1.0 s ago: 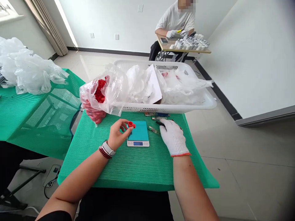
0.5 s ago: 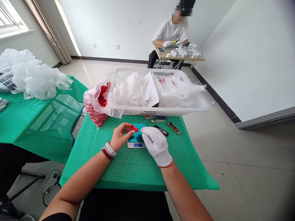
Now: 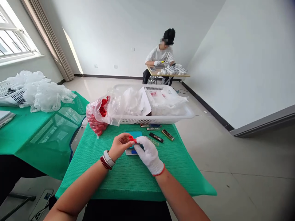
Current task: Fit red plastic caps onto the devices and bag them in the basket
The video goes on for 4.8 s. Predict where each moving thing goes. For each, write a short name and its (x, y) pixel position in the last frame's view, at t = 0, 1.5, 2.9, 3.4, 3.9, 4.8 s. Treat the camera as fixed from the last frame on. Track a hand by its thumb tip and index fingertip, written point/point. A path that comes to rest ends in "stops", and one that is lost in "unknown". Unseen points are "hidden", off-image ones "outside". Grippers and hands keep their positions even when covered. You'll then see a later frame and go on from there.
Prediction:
left hand: (136, 142)/(132, 139) (135, 144)/(133, 146) (133, 144)/(133, 138) unknown
right hand: (136, 144)/(134, 143) (135, 148)/(136, 151) (138, 146)/(136, 146) (138, 146)/(137, 148) (139, 145)/(137, 146) (141, 142)/(137, 141)

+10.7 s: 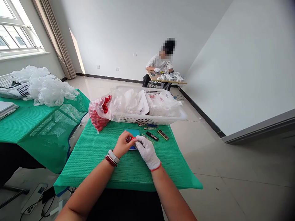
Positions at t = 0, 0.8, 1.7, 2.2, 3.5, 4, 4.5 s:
red plastic elbow cap: (134, 139) (133, 139) (132, 136) (132, 135) (132, 136) (131, 134) (133, 114)
left hand: (137, 138)/(133, 141) (135, 135)/(133, 139) (134, 133)/(133, 140) (134, 133)/(133, 139) (132, 132)/(134, 140) (132, 131)/(133, 136) (134, 116)/(137, 115)
right hand: (136, 141)/(133, 141) (141, 140)/(139, 140) (135, 142)/(130, 139) (137, 141)/(135, 137) unknown

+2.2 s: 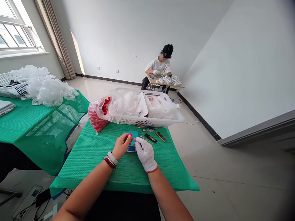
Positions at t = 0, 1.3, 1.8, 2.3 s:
red plastic elbow cap: (131, 137) (131, 138) (130, 135) (133, 116)
left hand: (133, 135)/(132, 140) (132, 134)/(133, 141) (131, 133)/(132, 138) (134, 118)/(136, 117)

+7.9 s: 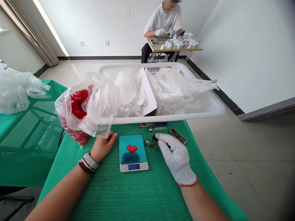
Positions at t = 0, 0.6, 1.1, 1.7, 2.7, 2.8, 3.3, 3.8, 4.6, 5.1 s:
red plastic elbow cap: (132, 149) (132, 149) (132, 149) (132, 149) (120, 136) (122, 135) (122, 136) (124, 140) (130, 146) (130, 146)
black lighter: (156, 139) (156, 139) (156, 139) (156, 139) (156, 139) (156, 139) (157, 135) (146, 144) (143, 147) (141, 151)
left hand: (116, 134)/(112, 142) (116, 133)/(113, 140) (115, 133)/(114, 139) (134, 151)/(133, 144) (120, 139)/(122, 136) (121, 140)/(123, 133) (121, 140)/(121, 137) (123, 143)/(124, 139) (130, 149)/(129, 145) (130, 150)/(129, 146)
right hand: (160, 140)/(155, 136) (160, 137)/(158, 132) (153, 140)/(156, 132) (150, 147)/(153, 142) (158, 139)/(158, 137) (157, 140)/(158, 138) (152, 135)/(150, 132) (151, 136)/(141, 143) (146, 142)/(136, 145) (144, 144)/(135, 149)

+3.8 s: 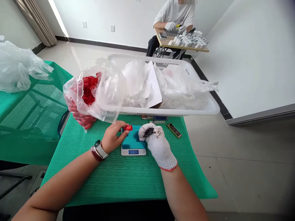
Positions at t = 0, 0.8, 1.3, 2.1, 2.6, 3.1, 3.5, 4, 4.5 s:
red plastic elbow cap: (128, 128) (134, 132) (134, 132) (135, 135) (135, 135) (135, 136) (136, 135) (135, 134) (133, 133)
black lighter: (149, 132) (146, 135) (145, 137) (146, 138) (144, 139) (144, 138) (145, 138) (144, 138) (143, 140)
left hand: (128, 130)/(129, 126) (135, 135)/(134, 131) (135, 135)/(134, 132) (136, 137)/(136, 132) (136, 138)/(135, 133) (137, 139)/(136, 134) (136, 137)/(139, 131) (135, 136)/(137, 131) (135, 136)/(135, 131)
right hand: (154, 124)/(144, 131) (149, 130)/(140, 133) (149, 131)/(139, 135) (151, 133)/(139, 130) (148, 134)/(138, 125) (148, 134)/(139, 124) (150, 134)/(141, 123) (149, 136)/(140, 124) (147, 137)/(138, 126)

